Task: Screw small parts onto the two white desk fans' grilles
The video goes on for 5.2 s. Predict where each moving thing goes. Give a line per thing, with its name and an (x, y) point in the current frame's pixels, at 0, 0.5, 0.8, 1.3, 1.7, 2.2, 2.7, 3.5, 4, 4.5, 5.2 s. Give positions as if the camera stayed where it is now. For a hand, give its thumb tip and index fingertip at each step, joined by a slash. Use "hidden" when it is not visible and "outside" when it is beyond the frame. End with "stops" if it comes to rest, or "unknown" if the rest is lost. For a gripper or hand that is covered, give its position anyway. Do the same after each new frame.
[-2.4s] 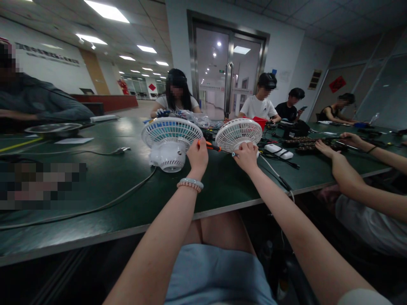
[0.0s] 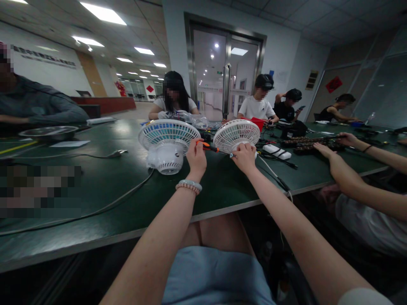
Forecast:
left hand: (199, 142)/(204, 142) (201, 142)/(202, 150) (199, 144)/(202, 152) (193, 143)/(203, 147) (196, 141)/(202, 142) stops

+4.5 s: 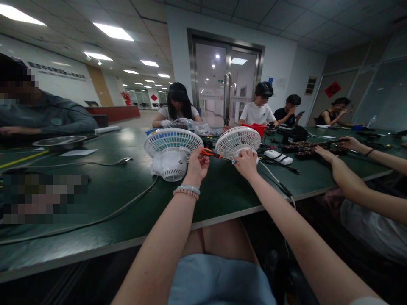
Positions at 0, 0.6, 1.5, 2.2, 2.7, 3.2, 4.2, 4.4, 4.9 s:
left hand: (203, 147)/(202, 150) (202, 148)/(205, 149) (202, 147)/(206, 149) (201, 146)/(207, 148) (203, 147)/(210, 146) (203, 147)/(208, 145) stops

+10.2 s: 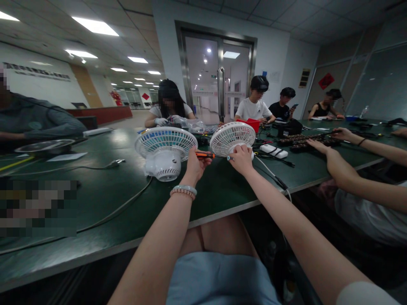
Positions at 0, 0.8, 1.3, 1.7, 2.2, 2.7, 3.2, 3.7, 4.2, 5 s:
left hand: (195, 147)/(204, 152) (199, 148)/(210, 154) (199, 150)/(209, 154) (197, 147)/(209, 155) (206, 149)/(209, 154) (211, 150)/(205, 152) (214, 153)/(212, 153) (212, 153)/(210, 152) (213, 152)/(210, 154) (216, 155)/(213, 156)

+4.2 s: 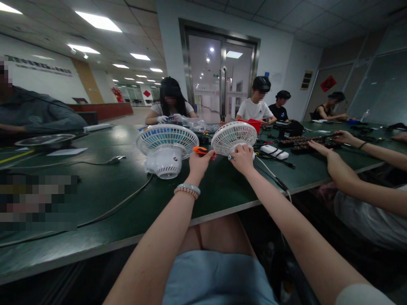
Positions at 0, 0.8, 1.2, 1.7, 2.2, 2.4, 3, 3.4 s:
orange and black screwdriver: (207, 152) (207, 154) (208, 155) (215, 160) (225, 172) (221, 173) (213, 174) (213, 174)
left hand: (214, 151)/(211, 153) (217, 154)/(214, 155) (218, 154)/(213, 155) (222, 160)/(221, 161) (223, 174)/(226, 171) (216, 171)/(221, 172) (216, 168)/(216, 166) (212, 169)/(213, 168)
right hand: (231, 158)/(232, 157) (231, 158)/(232, 157) (228, 159)/(232, 157) (228, 158)/(230, 157) (229, 156)/(230, 157) (228, 157)/(231, 157) (230, 161)/(229, 153) (250, 146)/(250, 149)

